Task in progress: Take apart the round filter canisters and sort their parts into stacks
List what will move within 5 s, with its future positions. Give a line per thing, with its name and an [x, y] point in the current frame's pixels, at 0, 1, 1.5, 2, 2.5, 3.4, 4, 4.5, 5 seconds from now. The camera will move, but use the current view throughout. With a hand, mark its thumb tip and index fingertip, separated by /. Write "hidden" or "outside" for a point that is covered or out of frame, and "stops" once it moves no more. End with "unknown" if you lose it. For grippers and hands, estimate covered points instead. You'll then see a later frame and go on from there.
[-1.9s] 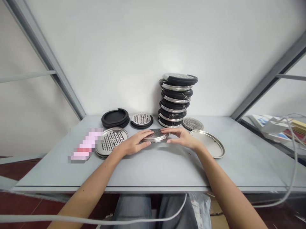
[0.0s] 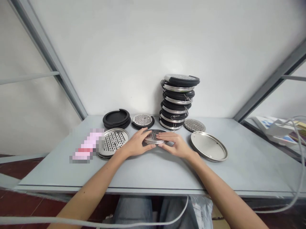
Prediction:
perforated steel lid: [156, 135] [156, 135] [156, 136] [156, 136] [156, 136] [158, 135] [158, 131] [159, 124] [152, 134]
round steel base tray: [156, 141] [156, 141] [156, 143] [156, 143] [156, 146] [159, 148] stops
left hand: [155, 146]/[153, 131] [157, 145]/[154, 129] [155, 148]/[150, 125] [155, 150]/[149, 124] [155, 154]/[152, 129] [154, 140]/[154, 132] [151, 134]/[151, 128] [158, 142]/[148, 118] [155, 153]/[152, 121]
right hand: [160, 145]/[155, 138] [161, 143]/[156, 136] [161, 146]/[155, 138] [160, 146]/[155, 138] [162, 144]/[157, 137] [163, 142]/[158, 134] [172, 130]/[168, 127] [172, 125]/[172, 125] [162, 133]/[163, 133]

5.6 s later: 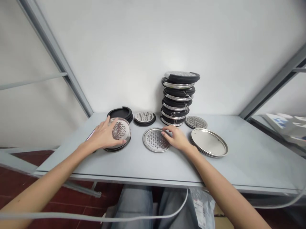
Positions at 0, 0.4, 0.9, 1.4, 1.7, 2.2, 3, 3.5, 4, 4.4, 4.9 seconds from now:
left hand: [126, 139]/[119, 117] [126, 141]/[117, 122] [128, 141]/[121, 126] [127, 138]/[119, 124] [151, 149]/[150, 128] [155, 153]/[154, 127] [156, 154]/[154, 129] [156, 153]/[155, 129] [156, 152]/[154, 128] [154, 141]/[156, 130] [161, 148]/[155, 130]
right hand: [162, 133]/[161, 131] [163, 133]/[161, 133] [163, 133]/[161, 133] [163, 134]/[161, 133] [164, 132]/[163, 130] [170, 131]/[164, 128] [171, 133]/[170, 133] [171, 133]/[170, 131] [165, 131]/[164, 132] [166, 130]/[165, 131] [167, 129]/[165, 129]

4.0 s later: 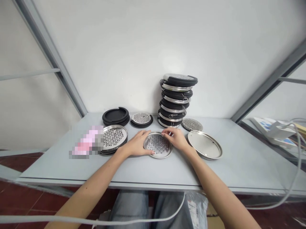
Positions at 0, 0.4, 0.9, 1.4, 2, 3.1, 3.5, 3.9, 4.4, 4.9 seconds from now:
perforated inner metal disc: [158, 144] [159, 142] [159, 142] [163, 144] [161, 142] [161, 142] [161, 142] [161, 142] [160, 142] [154, 138]
round steel base tray: [158, 146] [159, 143] [160, 143] [163, 146] [161, 144] [161, 143] [161, 143] [161, 143] [160, 143] [154, 140]
left hand: [154, 154]/[152, 130] [152, 143]/[155, 132] [160, 150]/[153, 132] [159, 154]/[156, 133] [152, 144]/[155, 133] [159, 151]/[156, 135] unknown

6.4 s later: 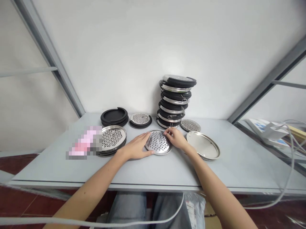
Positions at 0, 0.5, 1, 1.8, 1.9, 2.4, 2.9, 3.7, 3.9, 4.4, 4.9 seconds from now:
perforated inner metal disc: [158, 142] [159, 141] [160, 136] [155, 136] [155, 137] [155, 140] [155, 143] [206, 126] [198, 123] [191, 123] [191, 123]
left hand: [155, 153]/[154, 132] [154, 153]/[153, 132] [150, 148]/[148, 131] [156, 151]/[150, 123] [156, 150]/[151, 123] [156, 155]/[152, 124] unknown
right hand: [165, 133]/[165, 134] [166, 131]/[166, 128] [169, 129]/[169, 126] [162, 130]/[162, 126] [162, 129]/[162, 126] [158, 158]/[155, 126] [158, 160]/[154, 127] [205, 134]/[205, 120] [194, 127]/[203, 116] [186, 127]/[195, 118] [186, 127]/[195, 120]

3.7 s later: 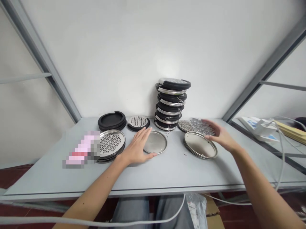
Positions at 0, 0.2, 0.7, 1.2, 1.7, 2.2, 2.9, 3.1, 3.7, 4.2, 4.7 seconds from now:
perforated inner metal disc: [202, 127] [195, 124] [188, 124] stops
round steel base tray: [154, 142] [154, 142] [154, 142] [154, 142] [154, 142] [154, 142] [153, 141] [156, 138] [202, 144] stops
left hand: [155, 155]/[152, 128] [153, 153]/[152, 129] [152, 154]/[153, 132] [152, 154]/[154, 134] [151, 152]/[151, 134] [152, 151]/[151, 133] [147, 140]/[146, 131] [142, 134]/[143, 126] [146, 137]/[146, 128] [147, 139]/[148, 131] [147, 140]/[148, 132]
right hand: [202, 135]/[201, 121] [191, 128]/[199, 117] [183, 128]/[191, 119] [184, 129]/[191, 121] [195, 122]/[198, 119] [195, 127]/[195, 124] [156, 152]/[151, 153] [167, 149]/[163, 147] [201, 154]/[199, 152] [199, 157]/[196, 153] [192, 141]/[191, 136]

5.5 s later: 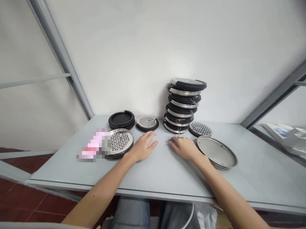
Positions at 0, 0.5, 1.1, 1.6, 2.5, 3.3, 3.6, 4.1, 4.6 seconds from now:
black-rimmed filter canister: [147, 123] [147, 123] [151, 128] [155, 132] [164, 135] [167, 130] [166, 133] [161, 138] [162, 139]
left hand: [157, 142]/[157, 134] [151, 138]/[152, 133] [151, 140]/[152, 132] [151, 138]/[153, 132] [155, 136]/[155, 131] [154, 133]/[152, 127] [156, 139]/[153, 122] [152, 141]/[159, 136] [153, 143]/[160, 136]
right hand: [171, 141]/[173, 142] [166, 135]/[162, 132] [156, 139]/[155, 133] [159, 139]/[159, 134] [171, 135]/[170, 128] [171, 135]/[171, 125] [171, 136]/[170, 131] [165, 145]/[161, 136] [169, 145]/[162, 136]

